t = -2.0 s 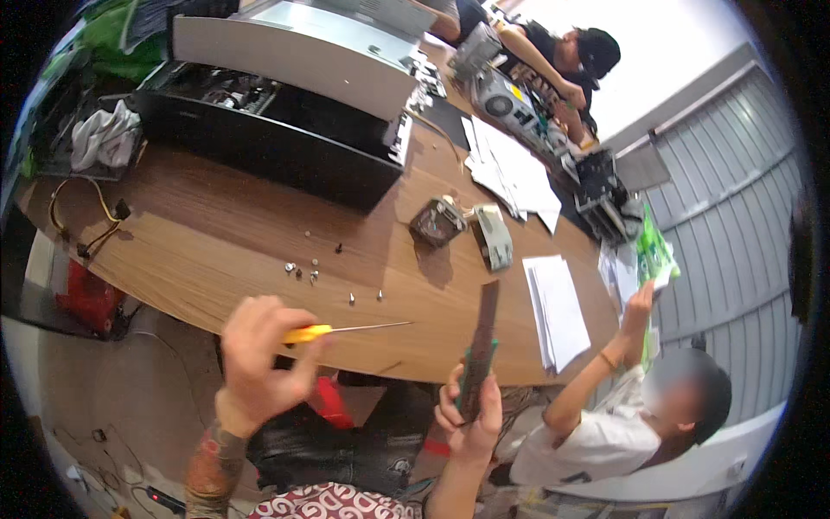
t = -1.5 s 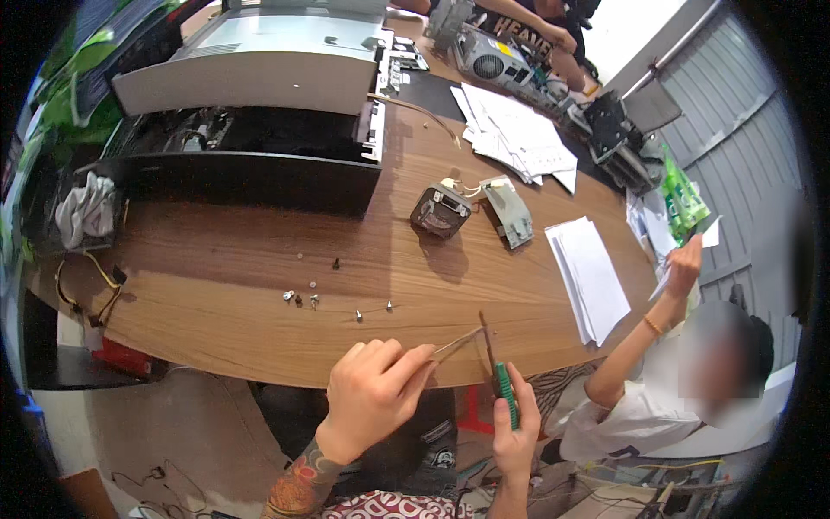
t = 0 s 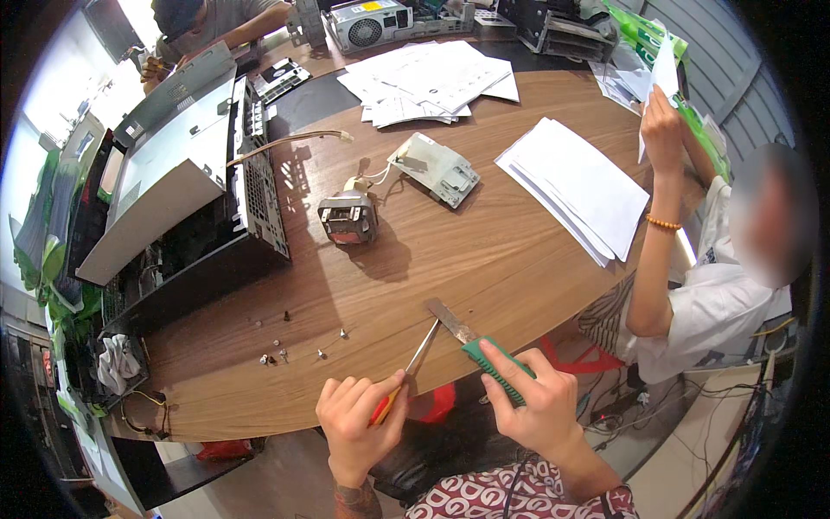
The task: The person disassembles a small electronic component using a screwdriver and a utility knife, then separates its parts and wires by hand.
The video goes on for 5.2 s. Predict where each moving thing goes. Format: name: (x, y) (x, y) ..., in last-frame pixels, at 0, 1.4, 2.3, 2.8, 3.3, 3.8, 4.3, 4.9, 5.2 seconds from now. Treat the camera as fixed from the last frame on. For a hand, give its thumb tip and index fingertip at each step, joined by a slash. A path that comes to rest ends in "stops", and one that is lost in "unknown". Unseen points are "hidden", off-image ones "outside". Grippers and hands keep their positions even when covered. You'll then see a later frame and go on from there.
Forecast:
yellow and red screwdriver: (405, 375) (399, 377) (387, 368) (391, 365) (362, 275) (287, 214) (328, 226) (408, 158) (354, 174)
green utility knife: (482, 354) (483, 361) (523, 224) (526, 210) hidden hidden hidden hidden hidden
left hand: (399, 391)/(398, 380) (397, 387)/(390, 376) (387, 378)/(381, 372) (389, 376)/(383, 371) (337, 302)/(328, 299) (288, 227)/(279, 214) (322, 232)/(312, 211) (322, 233)/(316, 206) (340, 242)/(331, 213)
right hand: (488, 381)/(483, 344) (486, 389)/(482, 351) (530, 255)/(536, 230) (521, 262)/(529, 234) (410, 223)/(410, 220) (375, 196)/(376, 180) (346, 260)/(344, 225) (369, 193)/(384, 187) (343, 198)/(357, 189)

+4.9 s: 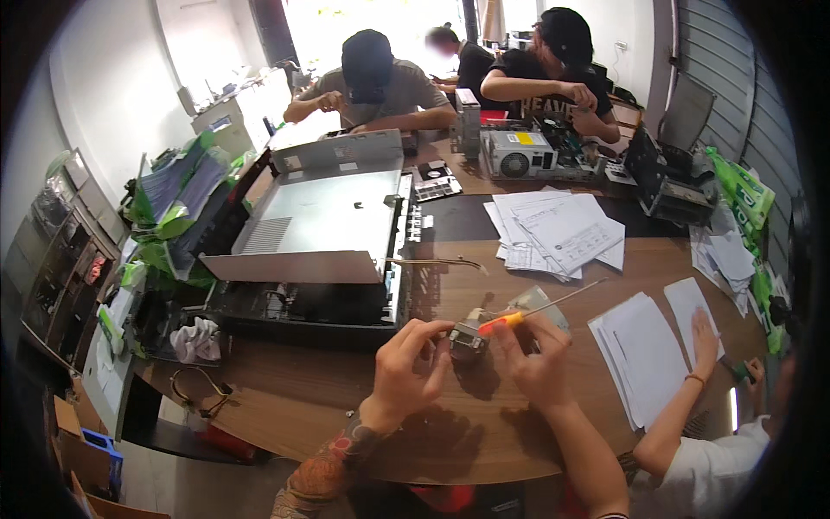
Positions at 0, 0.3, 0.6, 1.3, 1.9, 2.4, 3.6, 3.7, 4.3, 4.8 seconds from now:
yellow and red screwdriver: (528, 313) (484, 310) (491, 305) (521, 290) (521, 298) (516, 301) (471, 323) (465, 320) (461, 331) (451, 335)
left hand: (447, 346)/(452, 327) (455, 356)/(458, 334) (451, 353)/(453, 327) (466, 350)/(457, 326) (465, 344)/(459, 335) (473, 396)/(475, 389) (463, 339)/(462, 323) (458, 337)/(456, 325) (446, 341)/(452, 328) (445, 346)/(452, 325)
right hand: (491, 330)/(502, 328) (470, 325)/(482, 321) (470, 330)/(481, 325) (488, 318)/(492, 311) (489, 323)/(497, 319) (488, 326)/(491, 317) (461, 354)/(465, 333) (462, 355)/(464, 333) (460, 348)/(462, 334) (458, 349)/(456, 334)

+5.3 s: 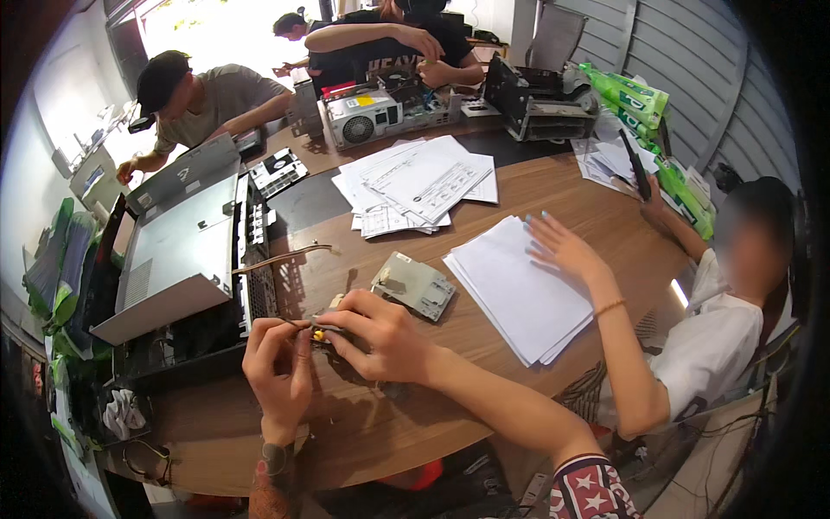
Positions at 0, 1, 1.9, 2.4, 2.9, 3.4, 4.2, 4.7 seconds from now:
right hand: (334, 338)/(323, 320) (358, 313)/(353, 302) (349, 324)/(344, 312) stops

